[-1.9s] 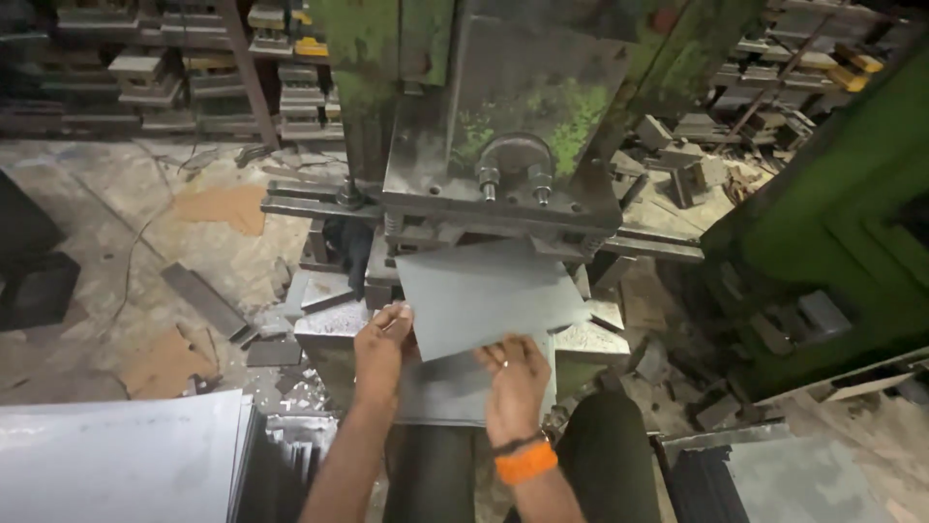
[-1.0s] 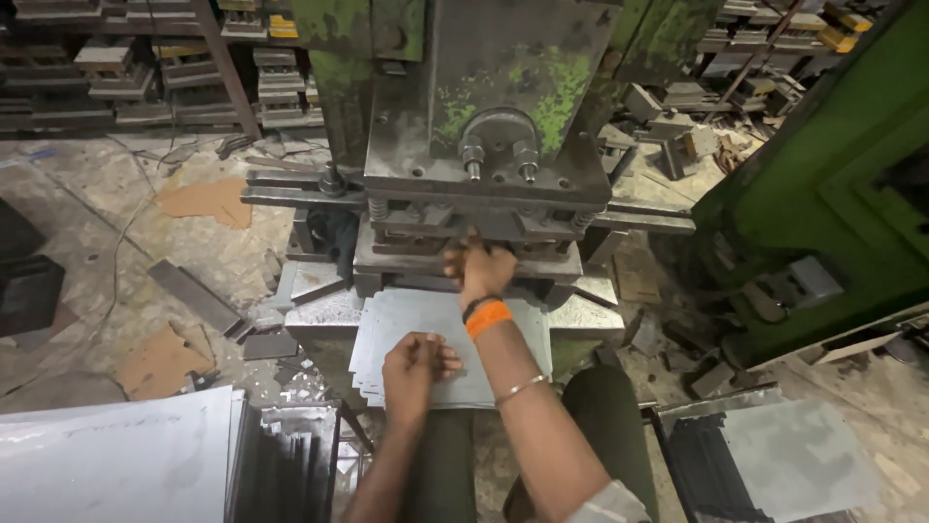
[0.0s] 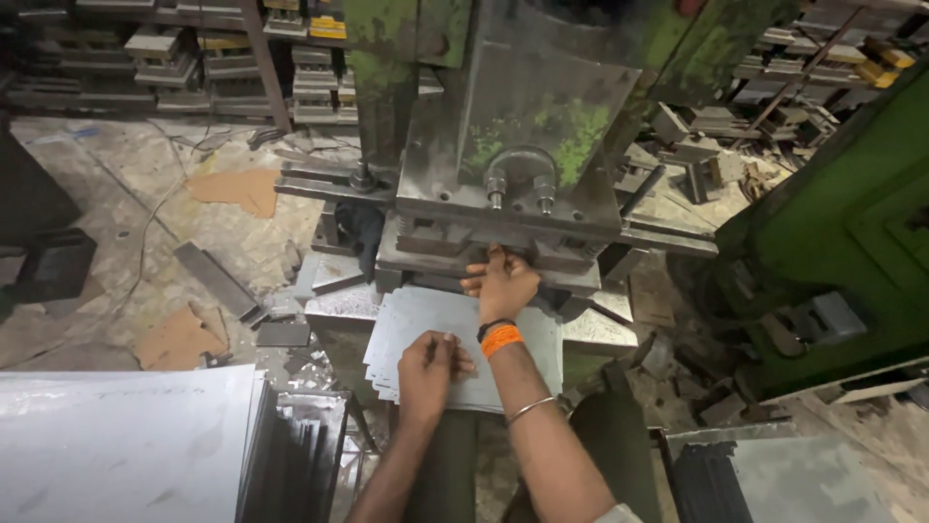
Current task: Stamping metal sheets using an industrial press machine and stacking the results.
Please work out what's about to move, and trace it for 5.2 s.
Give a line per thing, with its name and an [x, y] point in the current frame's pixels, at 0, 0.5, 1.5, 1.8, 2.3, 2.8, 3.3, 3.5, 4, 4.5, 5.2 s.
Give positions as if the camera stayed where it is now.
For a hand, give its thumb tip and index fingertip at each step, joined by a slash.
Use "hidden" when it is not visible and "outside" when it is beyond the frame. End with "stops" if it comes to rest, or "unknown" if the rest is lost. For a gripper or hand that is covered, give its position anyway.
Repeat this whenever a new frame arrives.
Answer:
gray metal sheet: [505, 241] [489, 270] [461, 346] [461, 346] [461, 346] [461, 346] [461, 346] [461, 346] [461, 346] hidden hidden
gray metal sheet: [113, 447] [113, 447] [477, 310] [495, 263] [511, 225] [509, 224] [499, 226] [493, 227] [491, 240] [458, 332] [458, 332]
gray metal sheet: hidden hidden [121, 447] [121, 447] [121, 447] [121, 447] [121, 447] [121, 447] [121, 447] [121, 447] [46, 405]
left hand: [447, 336]/[460, 347] [349, 338]/[340, 315] [393, 281]/[392, 273] [406, 257]/[413, 271] [442, 286]/[447, 289] [447, 287]/[456, 289] [444, 288]/[454, 291] [442, 288]/[452, 290] [430, 295]/[442, 298] [114, 350]/[92, 330] outside
right hand: [497, 247]/[488, 261] [495, 304]/[490, 307] [483, 370]/[484, 378] [493, 286]/[496, 302] [494, 224]/[485, 233] [495, 235]/[493, 251] [492, 238]/[488, 251] [488, 238]/[484, 249] [497, 264]/[489, 271] [362, 412]/[352, 380] [265, 470]/[251, 410]

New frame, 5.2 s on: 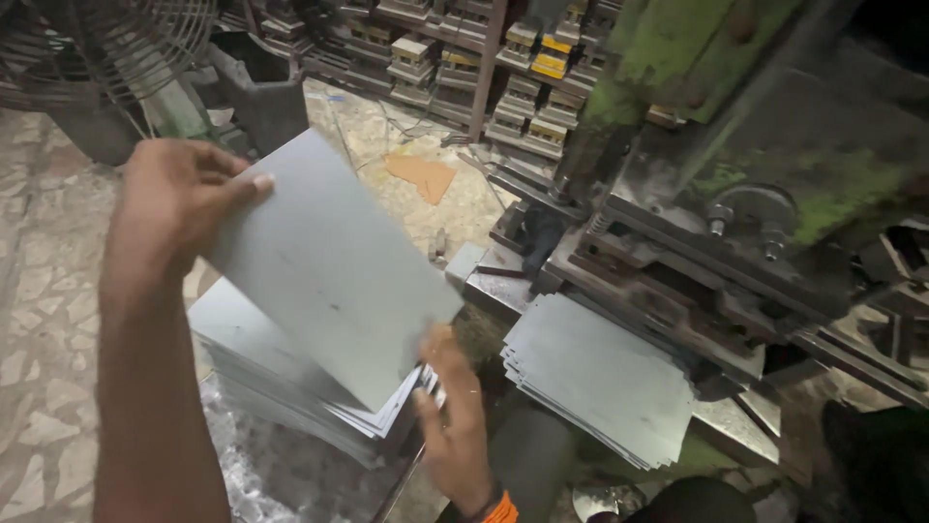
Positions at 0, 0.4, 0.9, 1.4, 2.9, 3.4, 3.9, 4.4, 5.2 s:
gray metal sheet: [331, 269] [599, 316] [630, 331] [654, 289] [659, 291] [638, 304] [597, 364] stops
gray metal sheet: [261, 337] [261, 337] [261, 337] [261, 337] [261, 337] [261, 337] [261, 337] [338, 309] [579, 312]
left hand: [266, 194]/[252, 184] [509, 283]/[508, 281] [552, 299]/[551, 293] [562, 305]/[571, 311] [586, 348]/[593, 354] [577, 355]/[583, 355] [479, 313]/[477, 291] [234, 257]/[214, 267] [514, 298]/[499, 284]
right hand: [422, 393]/[431, 342] [575, 400]/[589, 402] [637, 381]/[639, 393] [656, 296]/[639, 298] [650, 300]/[638, 308] [645, 326]/[640, 328] [564, 394]/[551, 413] [404, 325]/[443, 296] [593, 395]/[607, 374]

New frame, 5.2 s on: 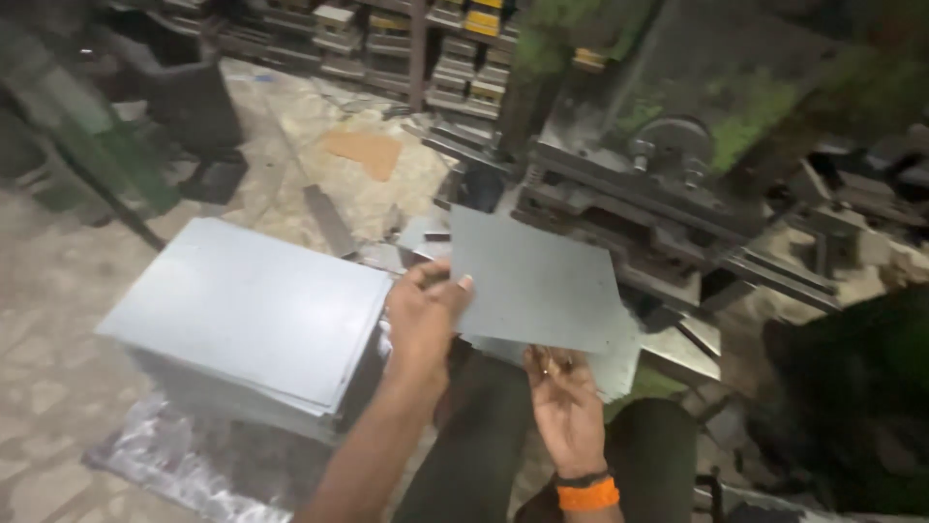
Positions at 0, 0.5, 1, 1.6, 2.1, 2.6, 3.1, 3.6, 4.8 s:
gray metal sheet: [534, 280] [590, 275] [584, 269] [607, 242] [613, 242] [605, 245] [612, 258] [554, 332] [540, 351]
gray metal sheet: [247, 312] [247, 312] [247, 312] [247, 312] [247, 312] [247, 312] [247, 312] [241, 335] [608, 253]
left hand: [464, 276]/[448, 264] [503, 258]/[515, 262] [528, 307]/[535, 314] [538, 323]/[542, 322] [541, 322]/[546, 324] [536, 323]/[543, 326] [528, 329]/[529, 315] [163, 271]/[107, 302] [503, 305]/[513, 314]
right hand: [557, 361]/[568, 337] [590, 303]/[592, 318] [588, 291]/[587, 301] [608, 256]/[600, 253] [601, 251]/[596, 262] [597, 253]/[594, 265] [608, 264]/[603, 262] [551, 373]/[541, 399] [597, 256]/[579, 262]

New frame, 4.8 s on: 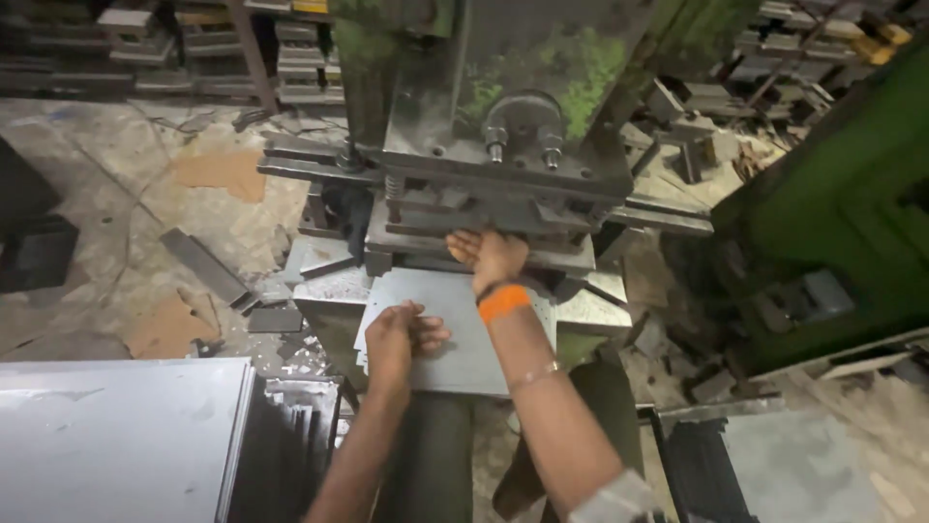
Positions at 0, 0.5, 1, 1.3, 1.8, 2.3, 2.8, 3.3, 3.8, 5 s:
gray metal sheet: [493, 218] [506, 209] [512, 212] [502, 216] [494, 220] [428, 328] [434, 356] stops
gray metal sheet: [110, 442] [110, 442] [110, 442] [110, 442] [110, 442] [15, 444] [473, 285] [487, 221] [494, 213] [485, 218]
left hand: [405, 304]/[419, 308] [430, 314]/[438, 315] [433, 314]/[440, 316] [430, 317]/[439, 319] [246, 347]/[213, 318] outside [380, 248]/[388, 263] [403, 275]/[424, 289] [437, 298]/[445, 302] [435, 301]/[444, 304]
right hand: [487, 222]/[471, 233] [498, 213]/[487, 228] [492, 228]/[489, 241] [491, 232]/[487, 246] [496, 232]/[489, 226] [458, 361]/[450, 372] [467, 365]/[472, 344] [479, 221]/[467, 237] [488, 217]/[478, 230] [481, 230]/[477, 243]

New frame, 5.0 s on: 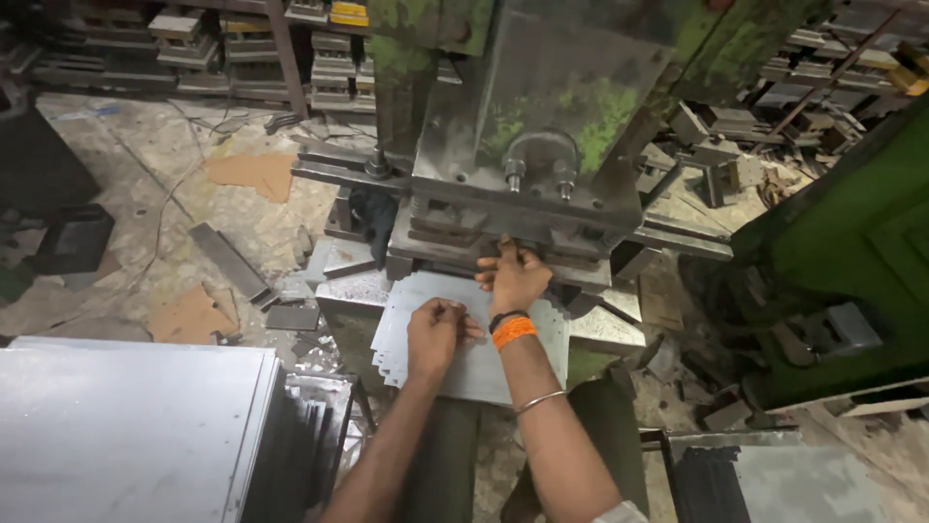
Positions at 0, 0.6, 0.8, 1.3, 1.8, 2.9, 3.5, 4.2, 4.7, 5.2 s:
gray metal sheet: [515, 230] [510, 251] [484, 298] [494, 347] [494, 347] [494, 347] [494, 347] [494, 347] [494, 347] hidden
gray metal sheet: [123, 433] [123, 433] [123, 433] [111, 415] [430, 299] [514, 218] [519, 220] [502, 232] [492, 276] [494, 399]
gray metal sheet: hidden hidden hidden hidden [115, 423] [115, 423] [115, 423] [115, 423] [115, 423] [147, 370]
left hand: [457, 307]/[466, 311] [438, 298]/[449, 302] [352, 273]/[347, 268] outside [317, 273]/[326, 284] [442, 301]/[453, 309] [451, 305]/[461, 310] [444, 310]/[455, 315] [303, 324]/[277, 295] outside
right hand: [506, 240]/[502, 253] [517, 262]/[509, 269] [496, 336]/[487, 350] [433, 364]/[427, 383] [443, 390]/[449, 391] [510, 223]/[498, 233] [501, 239]/[494, 250] [495, 244]/[488, 253] [509, 299]/[499, 303] [415, 400]/[403, 393]

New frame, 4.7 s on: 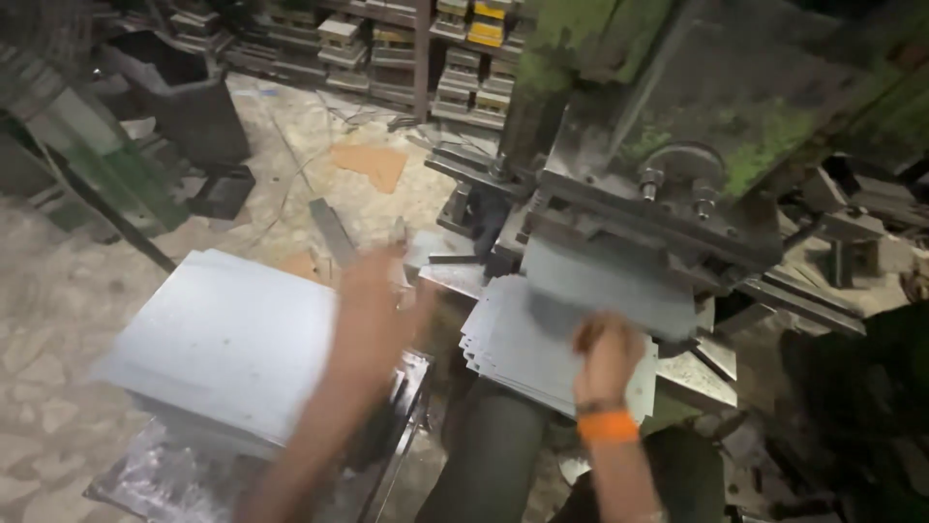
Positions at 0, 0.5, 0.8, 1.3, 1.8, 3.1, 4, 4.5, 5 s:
gray metal sheet: [610, 286] [629, 387] [629, 387] [629, 387] [629, 387] [629, 387] hidden hidden hidden
gray metal sheet: [232, 346] [283, 301] [567, 313] [602, 265] [629, 253] [623, 257] [624, 368] stops
gray metal sheet: hidden hidden [245, 345] [245, 345] [245, 345] [245, 345] [236, 344] [495, 305] [582, 302]
left hand: [423, 291]/[405, 261] [166, 229]/[151, 242] [475, 275]/[484, 284] [505, 279]/[532, 304] [546, 328]/[554, 335] [541, 328]/[552, 338] [157, 296]/[101, 327] [381, 262]/[387, 260] [494, 263]/[499, 273]
right hand: [604, 317]/[593, 318] [499, 387]/[487, 379] [552, 396]/[544, 366] [609, 268]/[591, 284] [619, 265]/[606, 265] [604, 269]/[596, 277] [450, 386]/[442, 370] [529, 438]/[535, 383] [579, 330]/[571, 347]

